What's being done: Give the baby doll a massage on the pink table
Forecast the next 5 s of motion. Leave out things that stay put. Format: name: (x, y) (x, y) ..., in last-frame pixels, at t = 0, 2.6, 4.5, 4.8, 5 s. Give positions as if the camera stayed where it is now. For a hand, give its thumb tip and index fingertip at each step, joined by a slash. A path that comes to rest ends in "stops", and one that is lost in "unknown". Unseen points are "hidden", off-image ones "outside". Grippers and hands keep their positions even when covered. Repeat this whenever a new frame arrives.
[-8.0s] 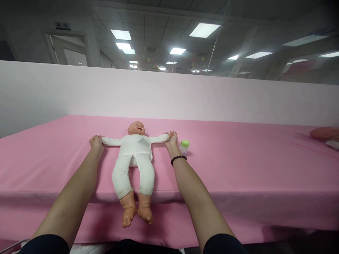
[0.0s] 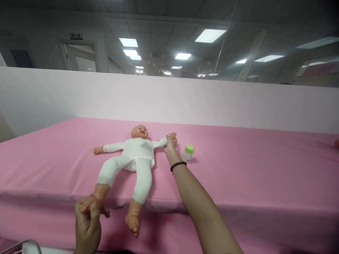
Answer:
left hand: (100, 197)/(103, 209) (123, 152)/(117, 155) (115, 166)/(109, 167) (117, 156)/(113, 158) (104, 201)/(100, 200)
right hand: (167, 130)/(170, 127) (142, 144)/(138, 135) (153, 132)/(157, 125) (143, 137)/(145, 129) (168, 133)/(170, 130)

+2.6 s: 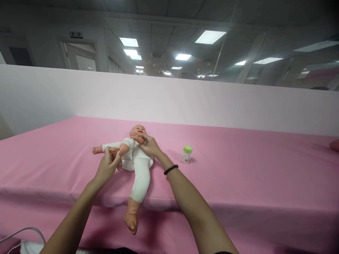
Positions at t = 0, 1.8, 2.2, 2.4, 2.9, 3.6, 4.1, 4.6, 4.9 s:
left hand: (121, 151)/(116, 154) (113, 165)/(107, 166) (116, 155)/(111, 158) (102, 200)/(98, 199) (116, 161)/(110, 163) (103, 220)/(99, 212) (85, 179)/(86, 178) (108, 143)/(102, 142) (112, 134)/(104, 131)
right hand: (140, 144)/(137, 135) (152, 132)/(156, 125) (142, 137)/(143, 129) (166, 133)/(168, 131) (149, 133)/(151, 125) (167, 143)/(173, 141) (143, 183)/(152, 152) (134, 223)/(149, 195) (143, 219)/(151, 206)

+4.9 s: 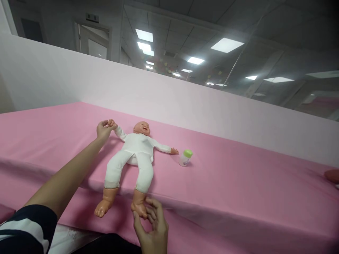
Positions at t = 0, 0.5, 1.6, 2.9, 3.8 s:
left hand: (117, 126)/(109, 121) (137, 137)/(139, 133) (125, 130)/(123, 124) (119, 128)/(116, 125) unknown
right hand: (138, 210)/(147, 200) (143, 151)/(145, 145) (148, 173)/(150, 161) (150, 201)/(147, 189) (142, 210)/(138, 200)

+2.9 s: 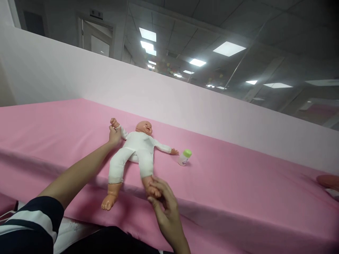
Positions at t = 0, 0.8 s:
right hand: (151, 196)/(149, 184) (144, 204)/(140, 194)

